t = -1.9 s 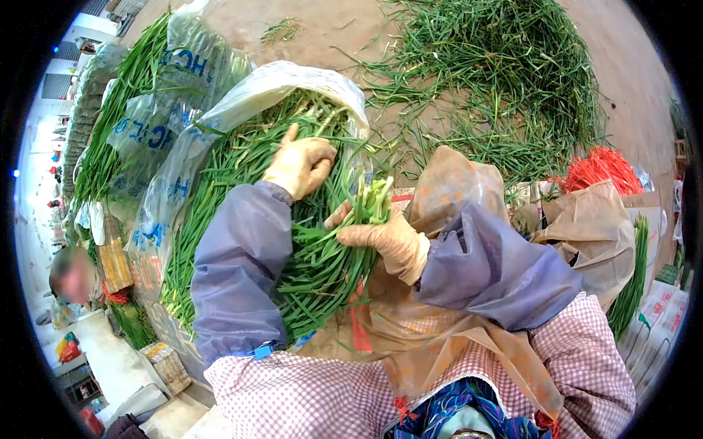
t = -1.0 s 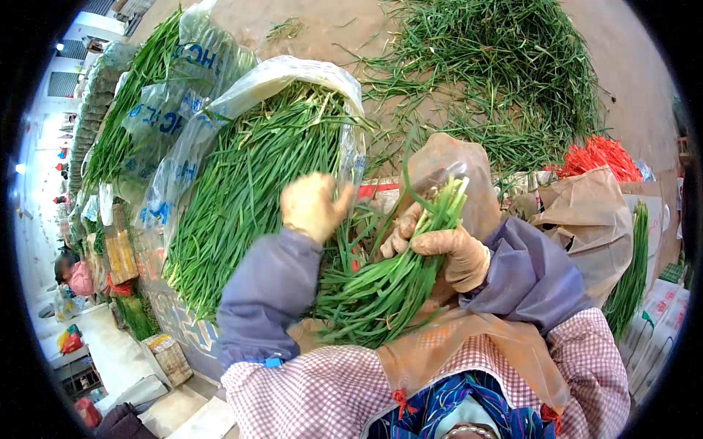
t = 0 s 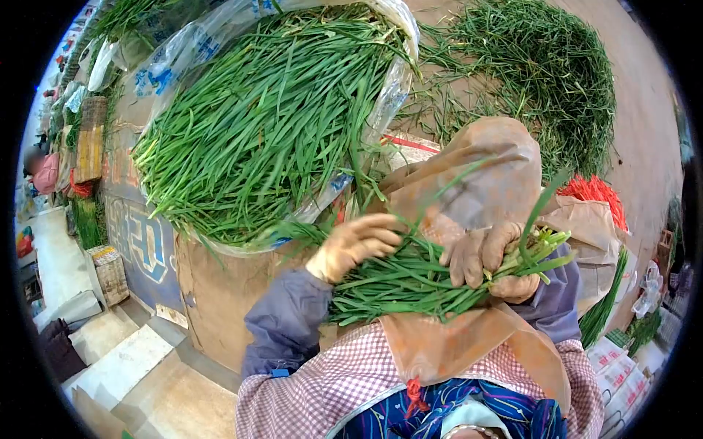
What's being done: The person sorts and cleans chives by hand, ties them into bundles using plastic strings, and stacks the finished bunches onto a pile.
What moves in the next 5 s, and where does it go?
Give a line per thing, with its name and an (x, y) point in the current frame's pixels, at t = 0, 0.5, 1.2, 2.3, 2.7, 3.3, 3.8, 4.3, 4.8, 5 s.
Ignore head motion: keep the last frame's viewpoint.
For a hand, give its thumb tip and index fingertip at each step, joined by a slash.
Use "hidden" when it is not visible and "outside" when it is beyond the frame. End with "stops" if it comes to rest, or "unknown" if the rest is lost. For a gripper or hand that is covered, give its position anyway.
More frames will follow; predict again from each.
bunch of green chives: (428, 274) (396, 265) (466, 263) (556, 245) (586, 246) (578, 269) (560, 213) (512, 187) (437, 180) (490, 162)
left hand: (384, 245)/(395, 221) (309, 272)/(313, 272) (320, 229)/(320, 227) (454, 100)/(451, 95) (481, 143)/(474, 119) unknown
right hand: (500, 291)/(496, 268) (501, 256)/(494, 231) (622, 253)/(621, 231) (649, 276)/(646, 262) (652, 277)/(649, 267) (646, 237)/(642, 226) (594, 161)/(587, 148) (528, 154)/(503, 151) (462, 148)/(442, 151) (495, 133)/(481, 134)

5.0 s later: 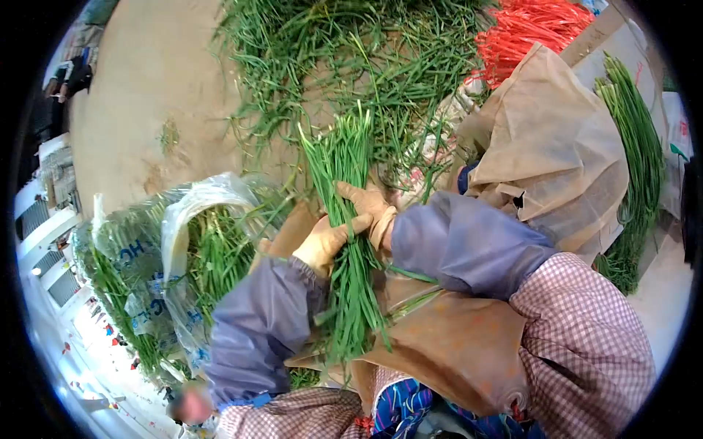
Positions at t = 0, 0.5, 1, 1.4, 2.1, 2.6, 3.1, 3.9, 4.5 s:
bunch of green chives: (349, 230) (300, 283) (309, 332) (312, 328) (322, 325) stops
left hand: (366, 219)/(372, 215) (336, 360)/(327, 336) (341, 390)/(338, 370) (347, 386)/(343, 363) (350, 382)/(342, 353) (351, 384)/(344, 353) (353, 384)/(347, 354) (353, 382)/(347, 359) (354, 381)/(348, 360)
right hand: (335, 181)/(335, 183) (364, 136)/(314, 147) (345, 152)/(343, 152) (276, 248)/(272, 235) (270, 187)/(264, 177) (321, 103)/(328, 114) (334, 103)/(331, 94) (475, 103)/(458, 61) (456, 77)/(450, 80)

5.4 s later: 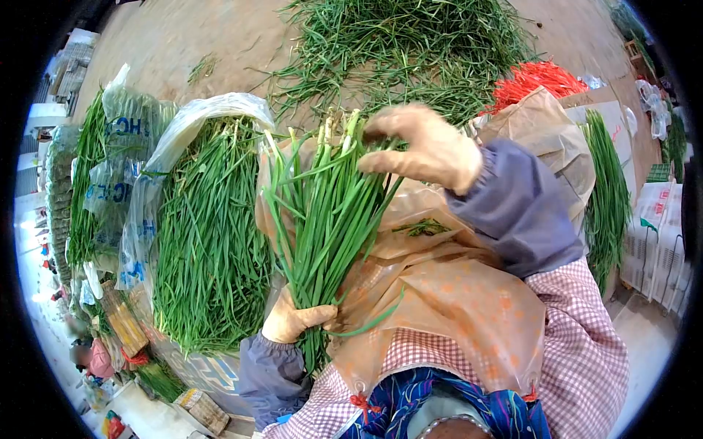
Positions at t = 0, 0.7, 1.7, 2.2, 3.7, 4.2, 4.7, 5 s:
bunch of green chives: (324, 225) (326, 232) (357, 229) (366, 233) (352, 237) (355, 237) (361, 243) (355, 240)
left hand: (334, 313)/(334, 288) (335, 314)/(335, 291) (340, 311)/(329, 267) (339, 313)/(329, 271) (344, 317)/(334, 278) (342, 314)/(336, 274) (344, 314)/(333, 273) (343, 315)/(337, 281)
right hand: (366, 161)/(368, 134) (339, 149)/(337, 131) (413, 104)/(406, 107) (373, 148)/(363, 136) (390, 165)/(381, 142) (415, 95)/(402, 98) (369, 180)/(345, 153) (437, 50)/(431, 52)

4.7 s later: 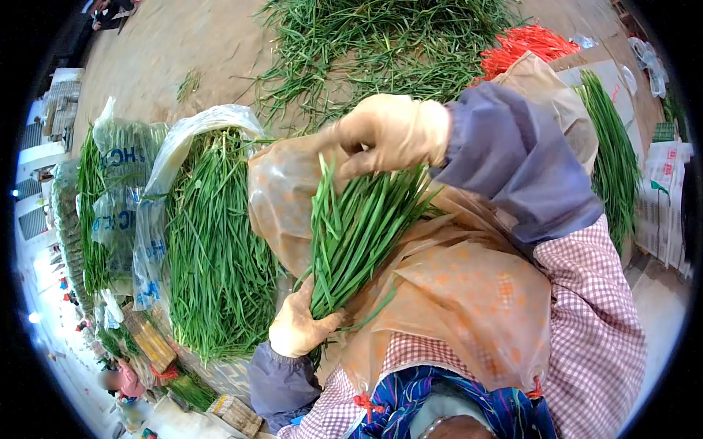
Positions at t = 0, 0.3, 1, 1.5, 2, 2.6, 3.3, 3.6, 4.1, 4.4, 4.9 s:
bunch of green chives: (354, 239) (348, 237) (342, 232) (340, 233) (316, 228) (266, 161) (362, 231) (388, 218) (375, 211) (373, 221) (368, 227)
left hand: (343, 312)/(330, 272) (342, 314)/(335, 279) (340, 315)/(336, 290) (338, 317)/(335, 291) (319, 312)/(312, 281) (275, 268)/(258, 223) (309, 311)/(266, 241) (378, 241)/(392, 199) (387, 237)/(374, 184) (356, 226)/(373, 197) (349, 225)/(371, 200)
right hand: (344, 178)/(317, 154) (399, 29)/(396, 33) (393, 127)/(391, 128) (445, 40)/(446, 38) unknown

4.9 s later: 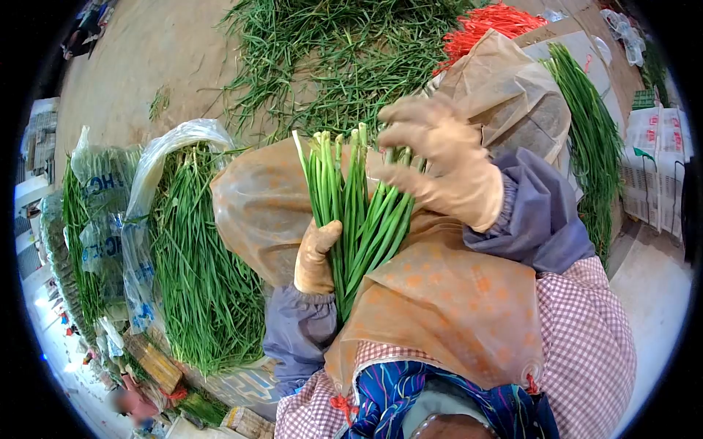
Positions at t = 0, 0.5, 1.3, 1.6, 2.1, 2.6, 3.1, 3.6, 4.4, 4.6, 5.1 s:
bunch of green chives: (357, 225) (355, 223) (354, 224) (355, 224) (353, 224) (331, 223) (349, 224) (353, 224) (348, 218) (349, 222) (342, 230)
left hand: (337, 226)/(357, 198) (329, 230)/(348, 199) (327, 229)/(347, 197) (326, 230)/(347, 196) (323, 233)/(346, 196) (341, 227)/(336, 195) (341, 225)/(345, 191) (343, 219)/(344, 188) (327, 223)/(338, 191) (338, 230)/(336, 189) (368, 232)/(348, 184)
right hand: (382, 177)/(384, 130) (478, 33)/(464, 30) (399, 158)/(392, 143) (410, 112)/(407, 105) (439, 100)/(404, 99) (333, 152)/(313, 140) (375, 120)/(343, 114) (333, 148)/(333, 145) (399, 149)/(369, 152) (389, 137)/(362, 135) (327, 172)/(319, 121)

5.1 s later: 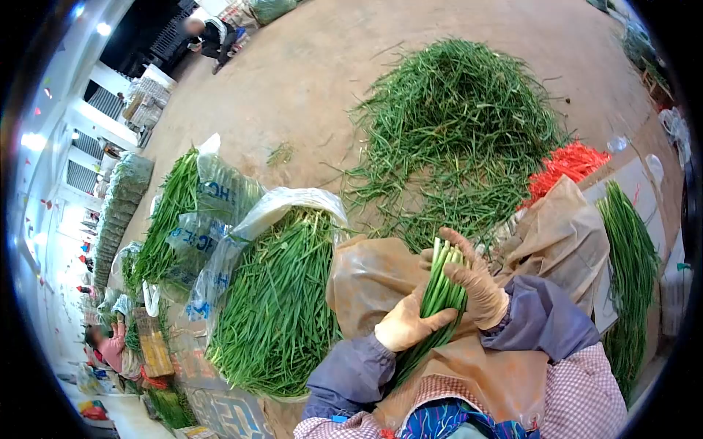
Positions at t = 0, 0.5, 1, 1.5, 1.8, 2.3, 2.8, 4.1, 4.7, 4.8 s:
bunch of green chives: (437, 307) (445, 292) (515, 202) (474, 247) (467, 256) (467, 254) (464, 282) (493, 240) (586, 250) (646, 264)
left hand: (453, 313)/(445, 281) (453, 313)/(461, 269) (438, 330)/(452, 311) (502, 269)/(468, 161) (498, 259)/(487, 212) (489, 253)/(485, 231) (489, 267)/(491, 242) (382, 128)/(369, 123) (518, 133)/(519, 119) (560, 156)/(561, 153)
right hand: (448, 266)/(444, 234) (465, 204)/(452, 180) (615, 83)/(606, 68) (482, 187)/(483, 129) (449, 218)/(447, 193) (534, 98)/(509, 93) (442, 250)/(439, 238) (482, 267)/(480, 241) (580, 285)/(568, 267) (648, 265)/(631, 242)

